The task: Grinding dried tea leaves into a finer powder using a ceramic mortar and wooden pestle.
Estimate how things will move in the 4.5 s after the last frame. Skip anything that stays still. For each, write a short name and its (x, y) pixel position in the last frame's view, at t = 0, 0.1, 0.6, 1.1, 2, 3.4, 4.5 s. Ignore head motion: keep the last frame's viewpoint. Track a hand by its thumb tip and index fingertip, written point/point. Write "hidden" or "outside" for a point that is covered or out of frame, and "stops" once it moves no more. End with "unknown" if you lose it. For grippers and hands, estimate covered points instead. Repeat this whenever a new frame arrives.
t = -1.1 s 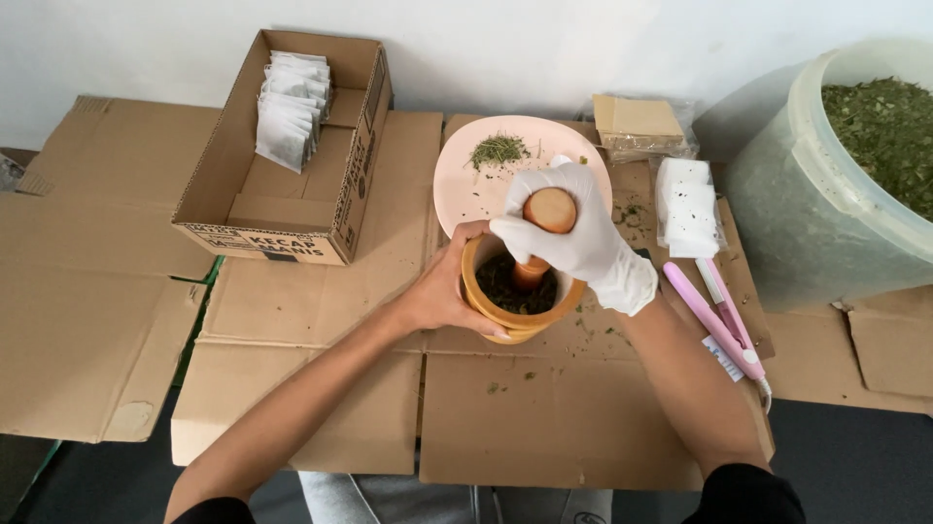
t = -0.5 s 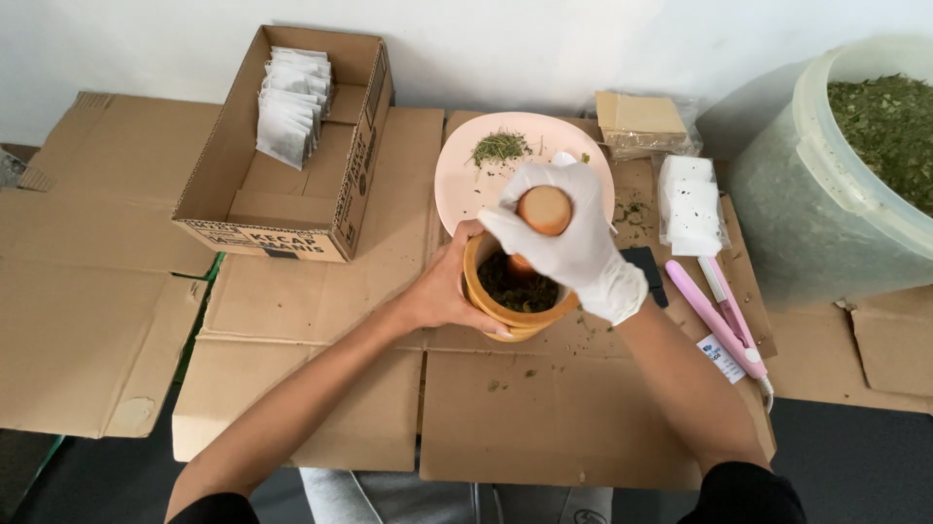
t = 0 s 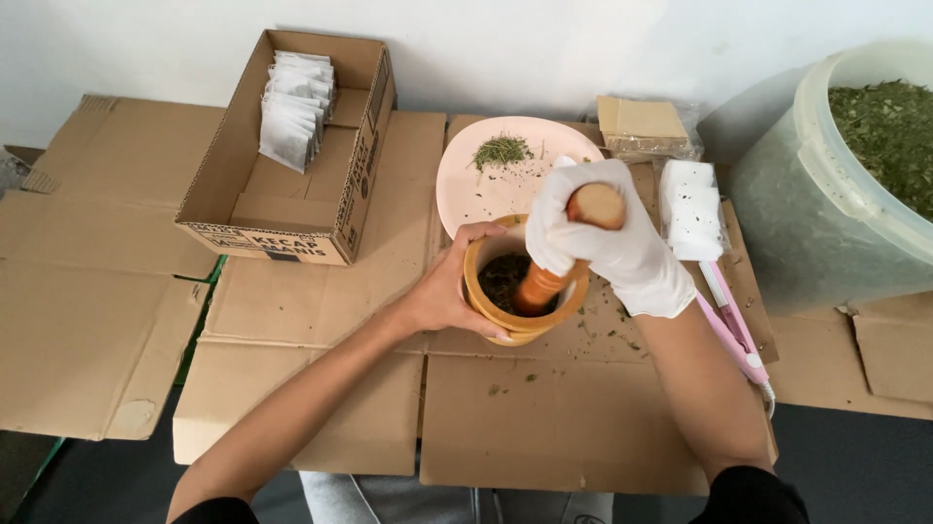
wooden pestle: (561, 258) (555, 260) (554, 255) (538, 261) (551, 245) (538, 245) (560, 233)
right hand: (520, 243)/(539, 245) (510, 270)/(529, 265) (488, 242)/(514, 242) (486, 267)/(513, 270) (521, 270)/(518, 238) (489, 216)/(509, 230) (535, 205)/(553, 213)

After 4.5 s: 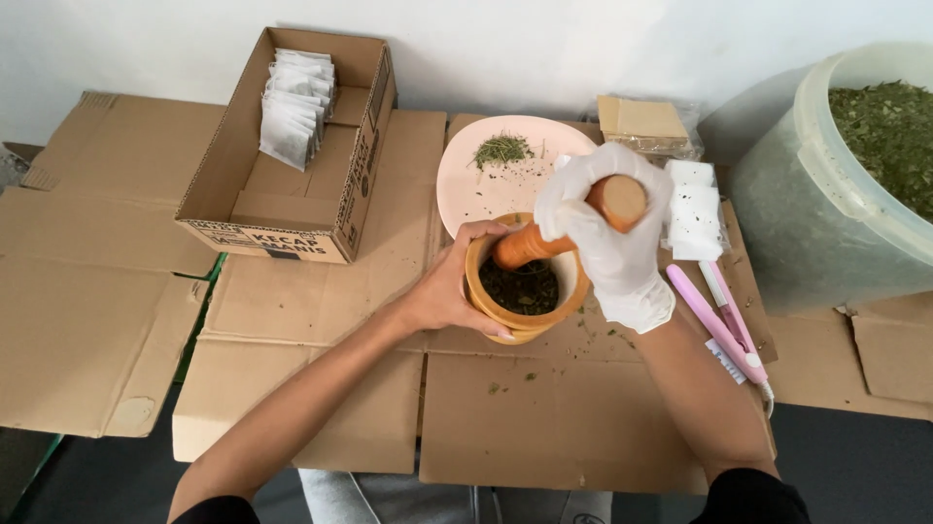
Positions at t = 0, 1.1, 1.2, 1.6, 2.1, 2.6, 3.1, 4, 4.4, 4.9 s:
wooden pestle: (564, 230) (543, 249) (548, 243) (537, 246) (532, 238) (536, 239) (534, 239) (561, 239) (541, 240) (533, 244)
right hand: (539, 202)/(557, 210) (493, 231)/(514, 238) (501, 221)/(522, 230) (492, 233)/(515, 240) (485, 231)/(506, 232) (492, 229)/(507, 228) (491, 233)/(512, 237) (579, 187)/(579, 210) (506, 216)/(527, 235) (489, 223)/(510, 237)

